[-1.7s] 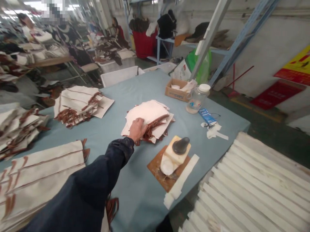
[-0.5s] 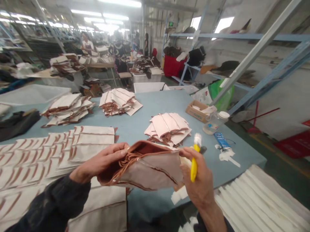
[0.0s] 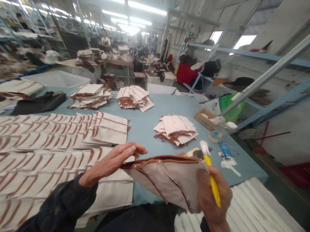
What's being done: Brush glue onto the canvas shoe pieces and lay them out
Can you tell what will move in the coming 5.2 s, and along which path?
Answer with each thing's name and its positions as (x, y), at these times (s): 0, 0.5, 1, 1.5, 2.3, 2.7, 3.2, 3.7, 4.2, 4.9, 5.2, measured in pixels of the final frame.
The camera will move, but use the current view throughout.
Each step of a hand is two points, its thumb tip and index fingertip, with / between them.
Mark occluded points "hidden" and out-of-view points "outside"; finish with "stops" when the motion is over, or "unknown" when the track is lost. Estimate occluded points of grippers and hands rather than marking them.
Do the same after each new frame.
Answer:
white canvas shoe piece with brown lining: (166, 179) (179, 206) (174, 200) (165, 182) (169, 192) (164, 187) (160, 176) (158, 175) (160, 177) stops
yellow-handled glue brush: (211, 173) (211, 203) (196, 202) (220, 211) (224, 216) (225, 215) (211, 225) (211, 219) (193, 225) (203, 223) (201, 225)
left hand: (138, 147)/(145, 153) (165, 187)/(167, 180) (165, 183)/(159, 188) (167, 194)/(169, 197) (156, 186)/(150, 180) (158, 193)/(153, 203) (153, 190)/(155, 204) (151, 186)/(150, 202) (151, 188)/(148, 204) (151, 192)/(153, 206) (150, 192)/(151, 207)
right hand: (199, 169)/(196, 172) (198, 200)/(194, 199) (185, 195)/(183, 196) (211, 212)/(205, 206) (246, 225)/(210, 203) (238, 209)/(220, 214) outside/(206, 228) outside/(212, 231) (197, 225)/(190, 231) (207, 223)/outside (205, 220)/(197, 231)

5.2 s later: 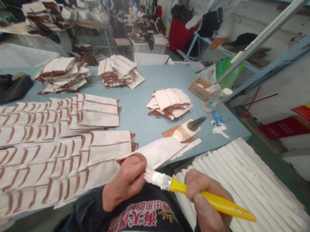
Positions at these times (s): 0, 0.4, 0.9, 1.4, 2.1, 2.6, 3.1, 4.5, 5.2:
white canvas shoe piece with brown lining: (153, 152) (153, 152) (153, 149) (157, 154) (162, 166) (162, 168) (163, 168) (166, 166) (165, 171)
yellow-handled glue brush: (194, 191) (194, 186) (191, 187) (206, 170) (196, 159) (196, 153) (179, 152) (202, 165) (213, 173)
left hand: (144, 167)/(145, 180) (144, 166)/(146, 178) (147, 165)/(149, 175) (150, 159)/(146, 169) (157, 159)/(151, 167) (159, 157)/(153, 167) (161, 157)/(163, 161) (164, 164)/(160, 164) (164, 162)/(162, 159)
right hand: (198, 187)/(189, 196) (191, 184)/(185, 192) (187, 179)/(181, 190) (209, 165)/(202, 176) (190, 156)/(184, 156) (196, 154)/(189, 149) (175, 149)/(170, 146) (196, 160)/(187, 159) (207, 164)/(196, 163)

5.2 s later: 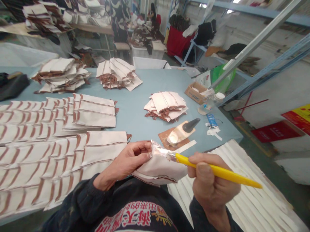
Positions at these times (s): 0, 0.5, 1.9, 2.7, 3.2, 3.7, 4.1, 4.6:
white canvas shoe piece with brown lining: (158, 168) (155, 167) (154, 151) (144, 160) (146, 155) (147, 149) (150, 157) (153, 162)
yellow-handled glue brush: (200, 166) (189, 165) (185, 129) (183, 175) (179, 176) (180, 177) (190, 154) (187, 153)
left hand: (157, 158)/(156, 157) (154, 153)/(151, 150) (143, 140)/(146, 147) (139, 161)/(131, 172) (142, 159)/(139, 170) (143, 155)/(143, 164) (148, 147)/(138, 154) (154, 152)/(149, 159)
right hand: (194, 158)/(185, 158) (187, 165)/(180, 161) (181, 126)/(175, 125) (184, 185)/(174, 180) (180, 182)/(170, 184) (177, 181)/(167, 177) (200, 150)/(188, 155) (182, 150)/(175, 149)

